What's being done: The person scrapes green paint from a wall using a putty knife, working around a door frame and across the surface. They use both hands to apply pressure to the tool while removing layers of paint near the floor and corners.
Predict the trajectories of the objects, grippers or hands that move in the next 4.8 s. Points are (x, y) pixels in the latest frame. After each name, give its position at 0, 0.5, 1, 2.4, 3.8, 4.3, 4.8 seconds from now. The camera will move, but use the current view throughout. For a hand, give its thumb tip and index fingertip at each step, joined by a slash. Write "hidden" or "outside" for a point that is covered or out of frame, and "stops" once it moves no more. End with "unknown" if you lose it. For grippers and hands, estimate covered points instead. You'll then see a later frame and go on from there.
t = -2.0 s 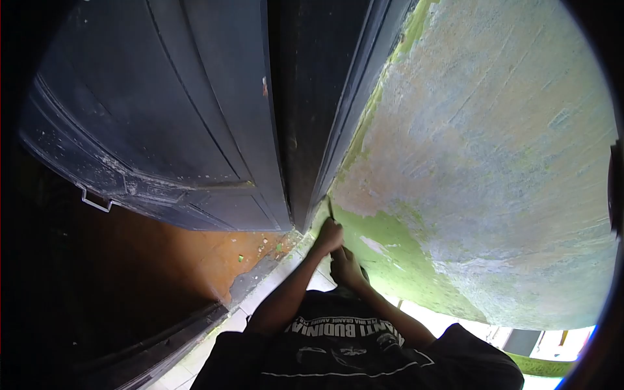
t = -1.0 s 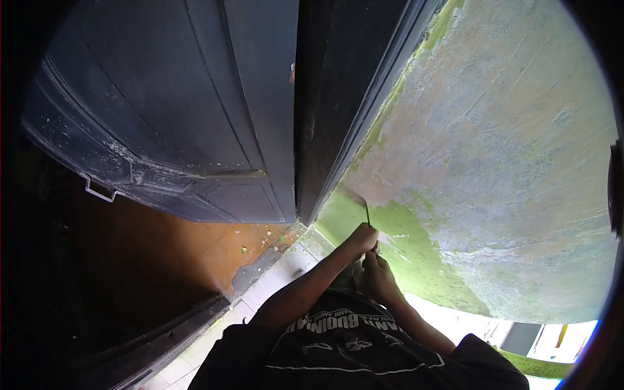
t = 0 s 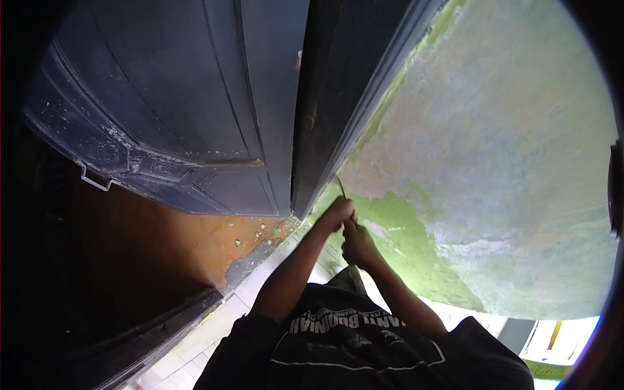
metal putty knife: (344, 194) (329, 258) (328, 268) (348, 235) (341, 216) (358, 215) (342, 212)
left hand: (349, 208)/(350, 215) (341, 263)/(341, 267) (339, 278)/(341, 285) (356, 250)/(359, 255) (342, 228)/(342, 234) (367, 227)/(364, 238) (339, 229)/(339, 232)
right hand: (343, 220)/(341, 235) (336, 281)/(341, 277) (322, 296)/(322, 287) (337, 269)/(338, 266) (332, 238)/(339, 229) (365, 243)/(364, 239) (328, 233)/(336, 233)

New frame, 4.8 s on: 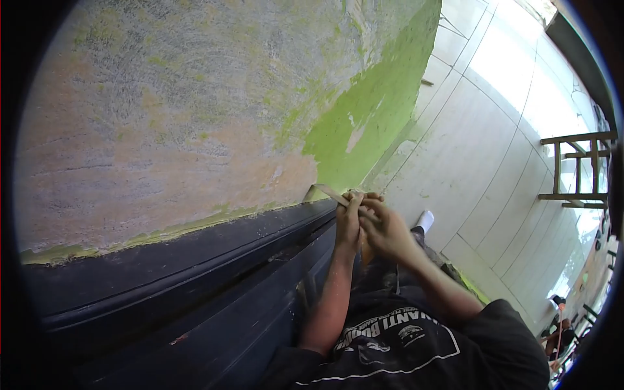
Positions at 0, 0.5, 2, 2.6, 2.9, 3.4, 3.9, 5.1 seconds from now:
metal putty knife: (337, 198) (325, 203) (324, 199) (325, 191) (327, 194) (326, 181) (325, 193) (322, 187)
left hand: (358, 195)/(362, 193) (334, 211)/(338, 216) (331, 195)/(344, 204) (334, 194)/(346, 203) (335, 195)/(347, 204) (338, 188)/(346, 197) stops
right hand: (363, 218)/(363, 204) (341, 236)/(339, 218) (347, 221)/(342, 213) (349, 222)/(343, 216) (351, 220)/(346, 218) (349, 216)/(344, 212) (348, 222)/(347, 220) (344, 224)/(343, 221)

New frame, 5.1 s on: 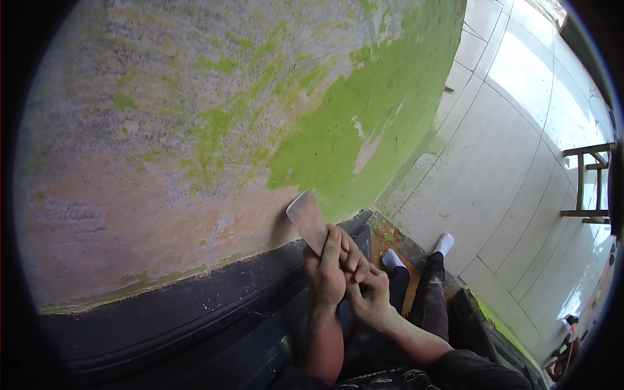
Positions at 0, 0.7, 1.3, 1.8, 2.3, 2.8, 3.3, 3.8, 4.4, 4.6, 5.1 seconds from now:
metal putty knife: (315, 228) (309, 238) (311, 225) (308, 219) (298, 239) (291, 234) (288, 239) (293, 235) (294, 225) (317, 181) (377, 237)
left hand: (335, 231)/(343, 247) (333, 229)/(340, 246) (332, 228)/(340, 247) (329, 222)/(339, 243) (328, 232)/(339, 253) (318, 230)/(332, 251) (319, 236)/(333, 256) (327, 227)/(338, 250) (320, 208)/(336, 231) (357, 182)/(369, 210) (392, 227)/(403, 227)
right hand: (344, 278)/(343, 273) (344, 282)/(343, 277) (340, 281)/(339, 277) (339, 282)/(338, 275) (353, 296)/(352, 287) (344, 299)/(345, 292) (341, 303)/(343, 296) (347, 297)/(347, 289) (350, 292)/(350, 283) (364, 255)/(365, 251) (411, 270)/(402, 244)

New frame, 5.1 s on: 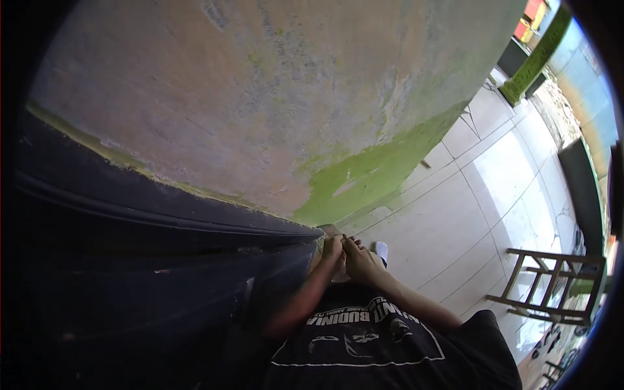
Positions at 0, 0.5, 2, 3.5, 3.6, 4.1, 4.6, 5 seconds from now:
metal putty knife: (333, 234) (312, 208) (302, 205) (311, 215) (310, 212) (307, 218) (310, 234) (310, 228)
left hand: (343, 234)/(349, 236) (327, 203)/(329, 202) (318, 197)/(317, 195) (323, 210)/(333, 208) (319, 208)/(328, 205) (319, 209)/(326, 209) (321, 237)/(328, 239) (313, 230)/(325, 230)
right hand: (348, 255)/(347, 240) (343, 215)/(332, 204) (332, 201)/(323, 196) (331, 220)/(334, 218) (328, 218)/(333, 216) (326, 220)/(331, 221) (325, 259)/(327, 243) (326, 251)/(324, 234)

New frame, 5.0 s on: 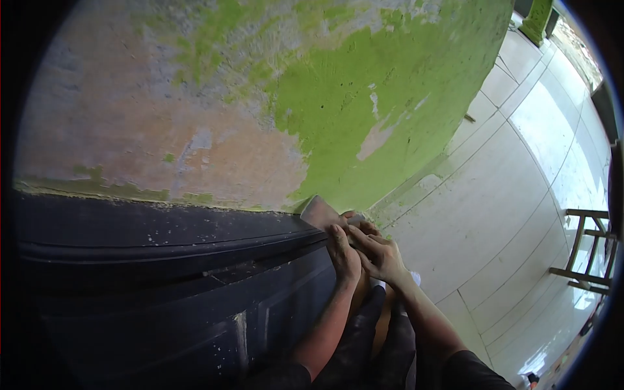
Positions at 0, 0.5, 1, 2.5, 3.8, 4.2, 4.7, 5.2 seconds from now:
metal putty knife: (330, 220) (328, 214) (351, 234) (382, 204) (386, 242) (306, 199) (282, 186) (285, 175)
left hand: (333, 224)/(354, 220) (322, 222)/(337, 219) (353, 237)/(360, 242) (401, 212)/(404, 217) (397, 252)/(401, 250) (316, 207)/(347, 202) (300, 185)/(315, 219) (305, 183)/(319, 209)
right hand: (361, 254)/(355, 227) (347, 245)/(346, 216) (374, 266)/(375, 236) (405, 233)/(407, 227) (393, 277)/(402, 259) (349, 266)/(358, 242) (318, 266)/(329, 252) (326, 267)/(330, 253)

